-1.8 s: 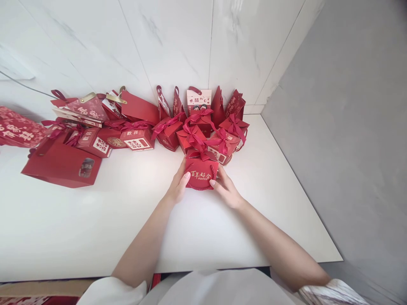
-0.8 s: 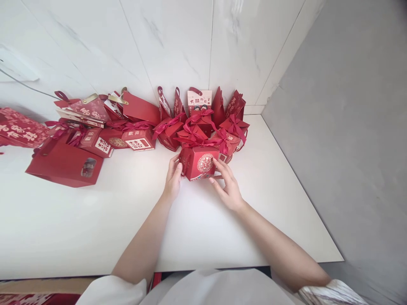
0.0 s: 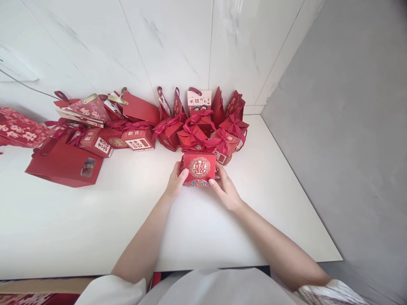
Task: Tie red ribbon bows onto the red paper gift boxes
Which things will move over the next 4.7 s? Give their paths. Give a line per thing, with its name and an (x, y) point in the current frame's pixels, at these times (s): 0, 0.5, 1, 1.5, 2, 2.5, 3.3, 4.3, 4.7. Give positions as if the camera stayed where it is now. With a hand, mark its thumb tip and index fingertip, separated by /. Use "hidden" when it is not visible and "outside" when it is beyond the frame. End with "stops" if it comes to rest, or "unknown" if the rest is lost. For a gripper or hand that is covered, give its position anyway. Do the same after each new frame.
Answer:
red gift box with round gold emblem and red cord handles: (199, 167) (199, 168) (192, 165) (194, 164) (197, 169) (205, 163) (206, 173) (210, 176) (210, 172)
left hand: (186, 168)/(189, 160) (187, 168)/(188, 161) (178, 164)/(191, 164) (174, 164)/(198, 169) (177, 164)/(191, 178) (183, 173)/(189, 158) (193, 186)/(188, 154) (191, 173)/(191, 172) (162, 160)/(162, 165)
right hand: (210, 180)/(213, 160) (209, 180)/(212, 160) (209, 185)/(210, 161) (208, 197)/(220, 163) (209, 192)/(218, 156) (217, 173)/(212, 164) (212, 183)/(216, 157) (237, 163)/(232, 152) (254, 158)/(247, 147)

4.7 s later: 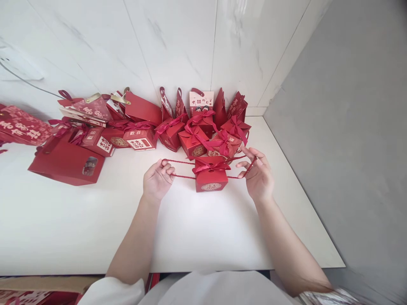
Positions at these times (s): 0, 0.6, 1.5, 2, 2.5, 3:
red gift box with round gold emblem and red cord handles: (211, 174) (201, 173) (204, 174) (194, 170) (193, 179) (197, 180)
left hand: (163, 160)/(163, 165) (162, 161)/(161, 163) (183, 170)/(191, 158) (152, 161)/(169, 163) (167, 169)/(178, 160) (179, 168)/(182, 160)
right hand: (256, 160)/(249, 149) (241, 161)/(237, 157) unknown

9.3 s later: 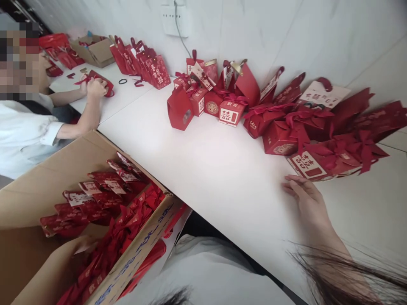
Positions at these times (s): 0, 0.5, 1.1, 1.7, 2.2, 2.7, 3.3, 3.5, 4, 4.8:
red gift box with white label and gold rope handles: (316, 159) (316, 159) (328, 154) (317, 183) (315, 182) (316, 181) (296, 168) (293, 168) (299, 159) (295, 159)
right hand: (290, 181)/(290, 178) (364, 152)/(353, 149) (319, 154)/(350, 136) (361, 173)/(342, 152) (326, 198)/(334, 189) (332, 189)/(332, 191) (317, 177)/(313, 179) (319, 177)/(312, 181) (318, 165)/(328, 164) (323, 155)/(312, 154)

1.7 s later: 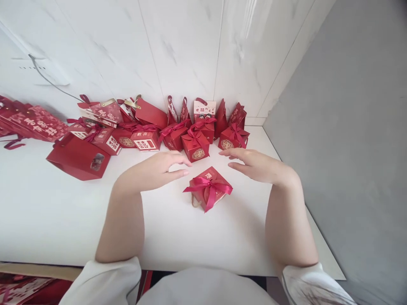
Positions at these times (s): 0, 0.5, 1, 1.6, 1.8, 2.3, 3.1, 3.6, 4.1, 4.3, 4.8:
red gift box with white label and gold rope handles: (209, 188) (209, 188) (207, 187) (195, 182) (194, 183) (194, 174) (195, 174) (195, 176) (193, 176) (192, 177) (189, 180)
left hand: (191, 172)/(193, 168) (199, 189)/(195, 184) (204, 176)/(200, 179) (190, 174)/(189, 176) (186, 169)/(183, 180) (185, 172)/(180, 173) (185, 167)/(188, 171) (184, 165)/(186, 168) (181, 165)/(180, 166) (180, 165)/(180, 159) (184, 164)/(177, 150)
right hand: (231, 166)/(219, 155) (222, 195)/(225, 184) (222, 185)/(225, 186) (212, 181)/(213, 183) (213, 180)/(213, 184) (207, 173)/(214, 167) (212, 161)/(207, 163) (210, 164)/(206, 167) (209, 169)/(208, 171) (209, 170)/(209, 173) (207, 181)/(208, 185)

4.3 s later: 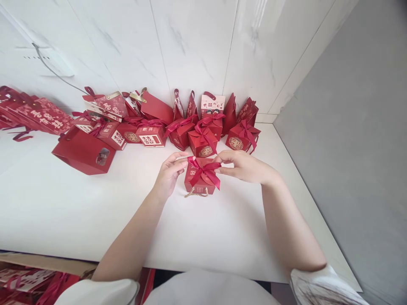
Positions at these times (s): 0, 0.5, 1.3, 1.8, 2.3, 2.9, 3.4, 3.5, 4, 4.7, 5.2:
red gift box with white label and gold rope handles: (200, 176) (198, 180) (200, 186) (205, 186) (202, 185) (202, 185) (198, 178) (198, 178) (195, 181) (197, 182) (199, 180)
left hand: (188, 162)/(187, 156) (192, 162)/(184, 146) (195, 179)/(190, 148) (194, 171)/(196, 155) (194, 178)/(198, 164) (197, 173)/(196, 177) (187, 166)/(182, 180) (186, 165)/(182, 179) (183, 167)/(178, 177) (197, 178)/(198, 170) (199, 171)/(195, 167)
right hand: (218, 169)/(218, 172) (216, 181)/(217, 185) (210, 194)/(214, 197) (222, 190)/(232, 187) (219, 180)/(234, 179) (220, 177)/(232, 180) (217, 161)/(218, 161) (212, 164)/(210, 158) (210, 196)/(205, 202) (211, 187)/(215, 195) (214, 195)/(209, 206)

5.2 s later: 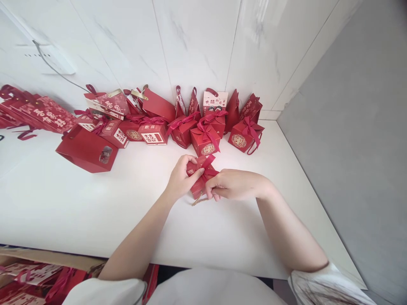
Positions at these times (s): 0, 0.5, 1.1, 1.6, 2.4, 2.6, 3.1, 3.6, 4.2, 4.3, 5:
red gift box with white label and gold rope handles: (202, 178) (204, 178) (204, 179) (205, 180) (203, 178) (203, 178) (202, 177) (202, 188) stops
left hand: (202, 169)/(198, 165) (205, 171)/(200, 171) (199, 163)/(199, 169) (204, 174)/(202, 173) (194, 180)/(192, 175) (196, 180)/(195, 172) (190, 164)/(190, 170) (195, 178)/(194, 181) (192, 183)/(196, 182) (192, 182)/(195, 178) (196, 187)/(188, 186)
right hand: (218, 192)/(213, 203) (222, 200)/(218, 209) (221, 179)/(217, 177) (220, 178)/(230, 178) (211, 150)/(211, 159) (204, 158)/(209, 163) (215, 161)/(206, 164) (213, 171)/(207, 174) (215, 177)/(217, 182) stops

